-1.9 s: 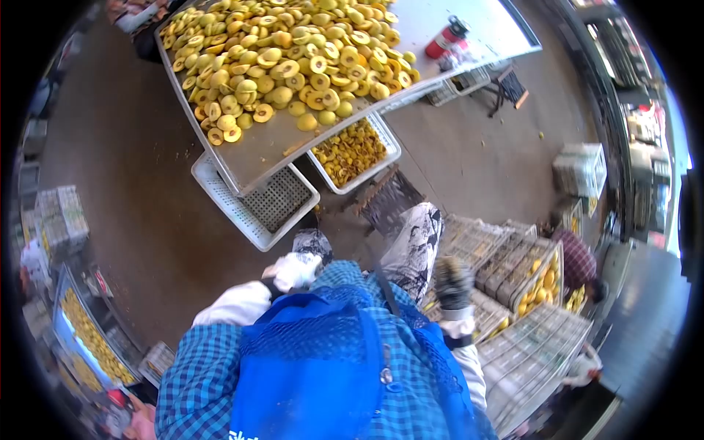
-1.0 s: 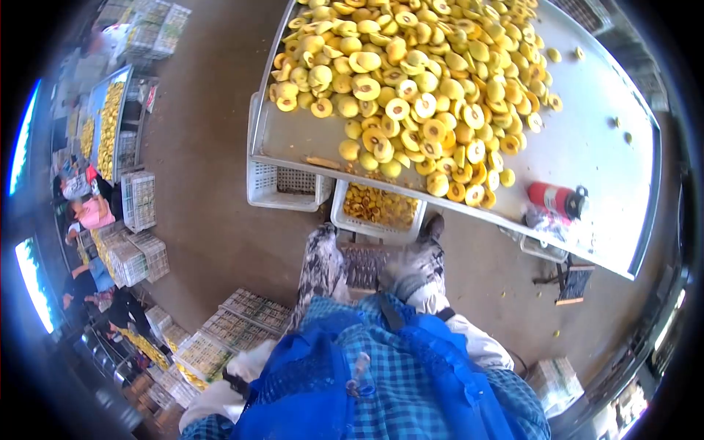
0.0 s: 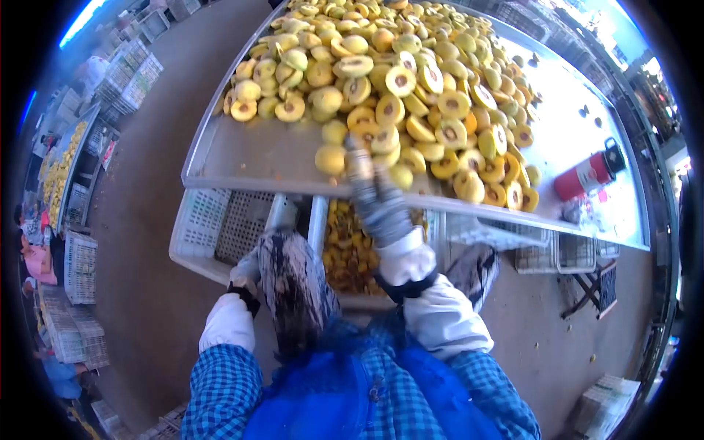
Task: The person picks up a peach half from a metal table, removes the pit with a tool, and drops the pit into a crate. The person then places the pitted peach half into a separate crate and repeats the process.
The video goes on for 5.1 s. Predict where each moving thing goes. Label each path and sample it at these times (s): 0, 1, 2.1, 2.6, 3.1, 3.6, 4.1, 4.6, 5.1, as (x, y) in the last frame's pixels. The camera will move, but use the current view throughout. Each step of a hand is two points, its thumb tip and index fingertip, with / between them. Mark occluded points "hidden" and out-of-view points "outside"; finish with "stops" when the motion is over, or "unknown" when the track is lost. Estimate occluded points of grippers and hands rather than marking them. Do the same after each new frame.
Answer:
wooden-handled pitting tool: (355, 156) (424, 224) (348, 261) (360, 269) (368, 277) (363, 280) (362, 290) (363, 267) (337, 252)
yellow peach half: (330, 159) (332, 154) (340, 257) (360, 256) (376, 265) (368, 271) (365, 268) (310, 250) (310, 247)
left hand: (266, 262)/(263, 252) (353, 157)/(333, 145) (326, 246)/(340, 236) (352, 242)/(360, 238) (382, 253)/(386, 250) (362, 247)/(378, 253) (365, 250)/(373, 256) (283, 236)/(314, 230) (300, 243)/(301, 228)
right hand: (343, 186)/(355, 165) (426, 243)/(421, 232) (359, 290)/(354, 271) (368, 287)/(358, 287) (378, 282)/(373, 304) (370, 298)/(363, 300) (367, 303)/(365, 308) (363, 287)/(361, 279) (323, 276)/(329, 254)

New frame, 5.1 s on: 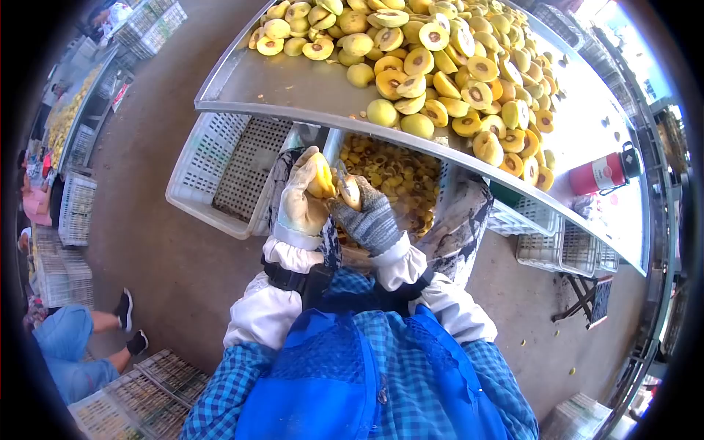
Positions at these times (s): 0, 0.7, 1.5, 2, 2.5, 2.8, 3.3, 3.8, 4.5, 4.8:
wooden-handled pitting tool: (347, 185) (365, 204) (463, 147) (395, 192) (388, 193) (386, 208) (367, 219) (376, 213) (384, 206) (390, 207)
yellow peach half: (319, 176) (215, 175) (254, 144) (280, 126) stops
yellow peach half: (411, 86) (411, 86) (412, 125) (364, 166) (371, 182) (374, 199) (357, 200) (356, 182) hidden hidden
left hand: (310, 164)/(313, 151) (233, 176)/(204, 162) (413, 97)/(423, 90) (336, 140)/(380, 147) (337, 148)/(384, 165) (352, 148)/(391, 189) (335, 165)/(367, 176) (326, 148)/(371, 160) (406, 83)/(380, 73) (405, 84)/(381, 65)
right hand: (329, 203)/(339, 183) (348, 219)/(351, 211) (443, 152)/(447, 141) (394, 205)/(410, 202) (380, 204)/(397, 193) (387, 222)/(402, 209) (371, 221)/(358, 233) (389, 204)/(367, 229) (380, 209)/(373, 212) (386, 200)/(377, 206)

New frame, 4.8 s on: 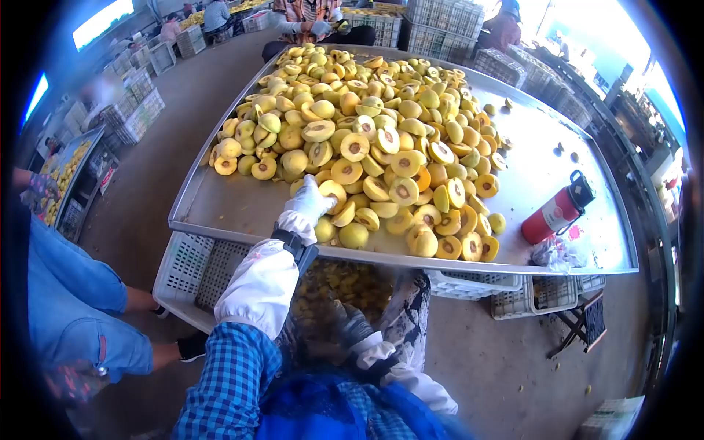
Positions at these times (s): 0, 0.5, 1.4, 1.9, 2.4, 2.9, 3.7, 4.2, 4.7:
wooden-handled pitting tool: (339, 309) (318, 273) (314, 288) (322, 306) (325, 296) (323, 306) (327, 310) (309, 329) (308, 336)
yellow peach half: (331, 197) (294, 245) (309, 279) (316, 289) (313, 284) (318, 292) (321, 296) (310, 301) (310, 313)
left hand: (336, 198)/(316, 182) (266, 233)/(295, 232) (288, 268)/(300, 266) (306, 270)/(315, 273) (287, 274)/(311, 265) (292, 273)/(321, 276) (293, 285)/(315, 281) (278, 287)/(307, 287) (275, 295)/(310, 303)
right hand: (333, 304)/(328, 310) (316, 287)/(324, 282) (312, 307)/(319, 292) (321, 307)/(336, 304) (324, 304)/(340, 303) (323, 316)/(342, 309) (320, 318)/(326, 319) (315, 330)/(309, 338) (310, 335)/(311, 357)

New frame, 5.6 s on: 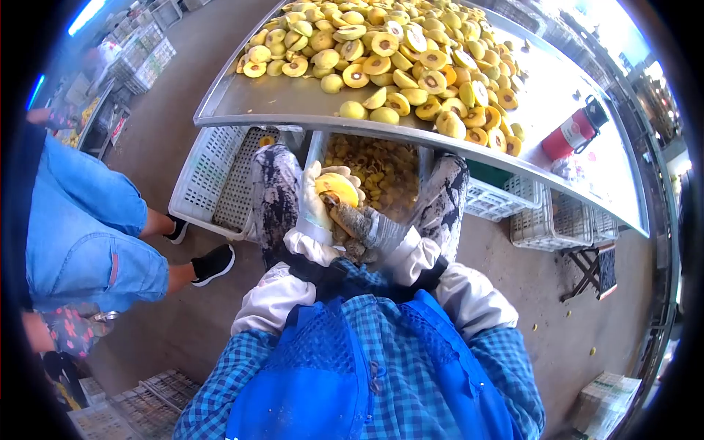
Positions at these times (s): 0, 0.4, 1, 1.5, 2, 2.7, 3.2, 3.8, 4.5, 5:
wooden-handled pitting tool: (333, 208) (347, 188) (370, 176) (385, 169) (347, 134) (351, 148) (365, 162) (353, 184) (362, 140) (352, 148)
yellow peach half: (337, 190) (272, 146) hidden hidden hidden hidden hidden hidden hidden hidden
yellow peach half: (355, 76) (355, 76) (357, 76) (335, 76) (335, 127) (347, 137) (362, 139) hidden hidden hidden
yellow peach half: (352, 110) (352, 110) (352, 110) (352, 110) (352, 110) (352, 110) (352, 110) (352, 110) (319, 107) (345, 134)
left hand: (315, 164)/(344, 171) (240, 128)/(277, 124) (360, 73)/(345, 65) (334, 68)/(339, 72) (311, 105)/(337, 106) (327, 113)/(345, 118) (347, 109)/(367, 122) (320, 95)/(304, 73) (301, 85)/(329, 87) (327, 109)/(347, 115)
right hand: (341, 214)/(339, 237) (352, 184)/(349, 209) (358, 193)/(353, 197) (381, 166)/(376, 176) (351, 151)/(351, 146) (353, 163)/(343, 152) (361, 163)/(360, 178) (359, 194)/(356, 203) (364, 149)/(364, 154) (354, 163)/(355, 157)

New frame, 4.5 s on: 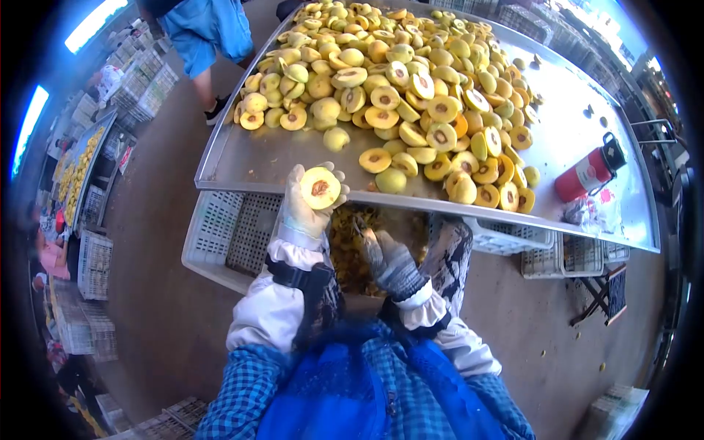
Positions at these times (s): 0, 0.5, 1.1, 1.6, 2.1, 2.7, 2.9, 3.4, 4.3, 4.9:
wooden-handled pitting tool: (365, 231) (357, 229) (364, 247) (363, 256) (373, 243) (359, 225) (358, 231) (363, 242) (352, 250) (372, 221)
yellow peach half: (319, 188) (348, 217) (363, 230) hidden hidden (253, 221) stops
yellow peach half: (375, 161) (375, 161) (375, 161) (375, 161) (380, 158) (347, 215) (349, 220) (365, 229) (303, 245) (255, 257)
yellow peach half: (336, 139) (336, 139) (336, 139) (336, 139) (336, 139) (336, 139) (336, 139) (336, 139) (336, 139) (324, 172)
left hand: (297, 168)/(328, 166) (327, 195)/(349, 199) (354, 209)/(371, 216) (290, 172)/(273, 157) (388, 161)/(378, 138) (322, 189)/(345, 191) (324, 192)/(342, 196) (341, 197)/(360, 205) (338, 141)/(322, 122) (307, 148)/(333, 150)
right hand: (367, 243)/(368, 244) (359, 246)/(361, 237) (368, 257)/(363, 263) (366, 264)/(360, 261) (374, 251)/(368, 258) (354, 236)/(369, 234) (354, 242)/(370, 240) (364, 249)/(360, 252) (357, 260)/(357, 261) (375, 237)/(371, 232)

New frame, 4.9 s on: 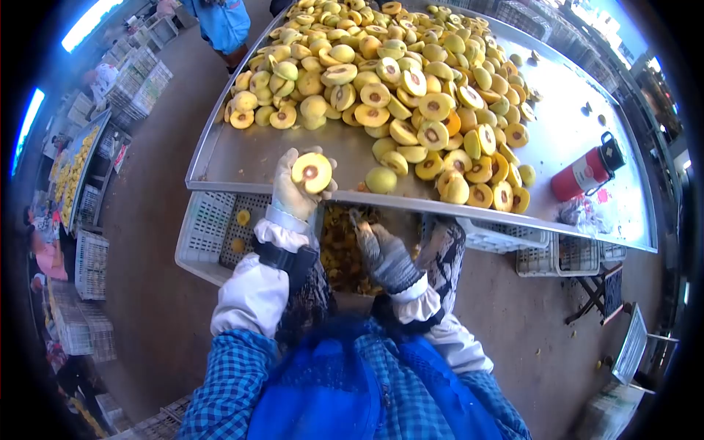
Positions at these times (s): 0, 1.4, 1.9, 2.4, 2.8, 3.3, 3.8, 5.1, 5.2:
wooden-handled pitting tool: (360, 223) (363, 263) (351, 260) (359, 259) (346, 218) (344, 235) (351, 256) (363, 227) (358, 225)
yellow peach half: (311, 173) (362, 235) hidden hidden hidden hidden hidden hidden hidden
yellow peach half: (313, 107) (313, 107) (313, 107) (308, 103) (318, 195) (339, 222) (347, 229) hidden hidden
yellow peach half: (381, 179) (381, 179) (381, 179) (381, 179) (381, 179) (381, 179) (381, 179) (328, 198) (335, 204)
left hand: (293, 149)/(320, 151) (353, 210)/(371, 221) (226, 193)/(211, 186) (321, 114)/(311, 95) (296, 179)/(316, 168) (311, 200)/(331, 200) (322, 198)/(345, 205) (305, 179)/(335, 175) (311, 186)/(341, 181)
right hand: (362, 240)/(359, 234) (365, 249)/(354, 268) (352, 265)/(349, 268) (355, 255)/(350, 255) (349, 237)/(350, 232) (349, 245)/(354, 246) (348, 251)/(337, 269) (364, 249)/(362, 239) (360, 242)/(358, 235)

